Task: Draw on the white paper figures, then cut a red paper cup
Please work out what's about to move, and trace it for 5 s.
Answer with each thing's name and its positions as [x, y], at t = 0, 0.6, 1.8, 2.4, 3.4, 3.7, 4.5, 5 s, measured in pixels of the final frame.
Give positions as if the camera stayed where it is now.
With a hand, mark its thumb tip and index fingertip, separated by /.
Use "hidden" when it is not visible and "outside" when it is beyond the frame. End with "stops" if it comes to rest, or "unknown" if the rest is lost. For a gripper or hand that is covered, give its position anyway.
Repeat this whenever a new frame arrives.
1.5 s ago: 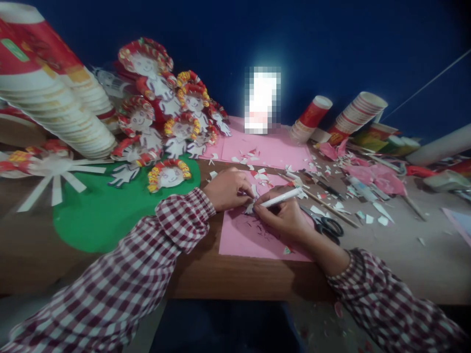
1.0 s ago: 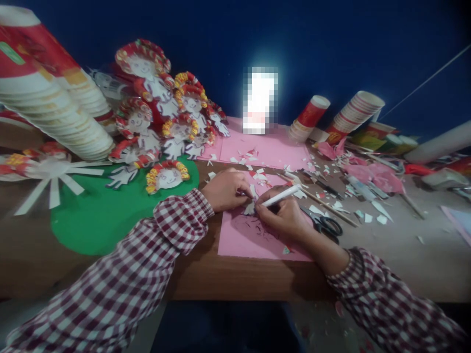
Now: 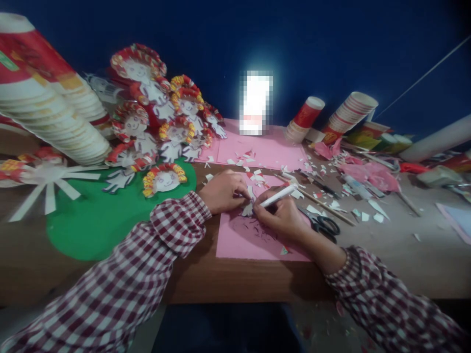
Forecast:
white marker pen: [277, 196] [282, 194] [279, 195] [279, 196] [286, 194] [284, 195] stops

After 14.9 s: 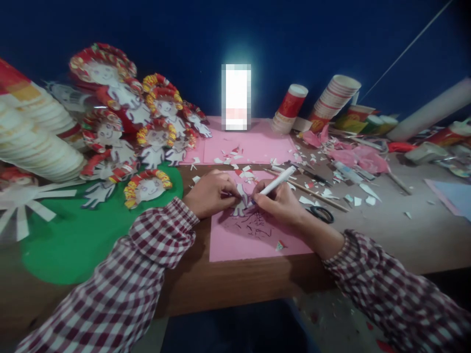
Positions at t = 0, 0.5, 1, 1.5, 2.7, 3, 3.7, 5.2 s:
white marker pen: [276, 182] [290, 176] [282, 171] [280, 179] [290, 168] stops
left hand: [238, 199]/[241, 200] [237, 185]/[241, 186] [222, 166]/[223, 166] [221, 169]/[216, 180] [190, 272]/[189, 274] [190, 273]/[190, 274] [189, 273]/[191, 270] [227, 195]/[227, 192]
right hand: [254, 196]/[255, 200] [262, 179]/[259, 180] [276, 173]/[275, 150] [274, 178]/[265, 157] [280, 180]/[267, 169] [277, 180]/[269, 168] [274, 181]/[269, 179] [277, 179]/[272, 177]

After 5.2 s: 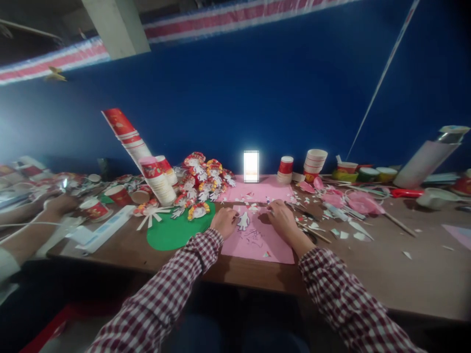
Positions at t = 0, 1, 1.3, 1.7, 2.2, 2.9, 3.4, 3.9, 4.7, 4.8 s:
white marker pen: [269, 202] [271, 210] [268, 208] [272, 201] [272, 197] [265, 205] [260, 205] stops
left hand: [238, 218]/[239, 217] [236, 227]/[241, 226] [234, 226]/[240, 224] [237, 227]/[242, 225] [238, 226]/[246, 224] [238, 223]/[242, 219] [242, 229]/[245, 226] stops
right hand: [270, 210]/[268, 210] [271, 201]/[267, 199] [266, 206]/[265, 200] [265, 204]/[266, 200] [265, 202]/[268, 205] [257, 208]/[257, 209] [253, 209]/[254, 210] stops

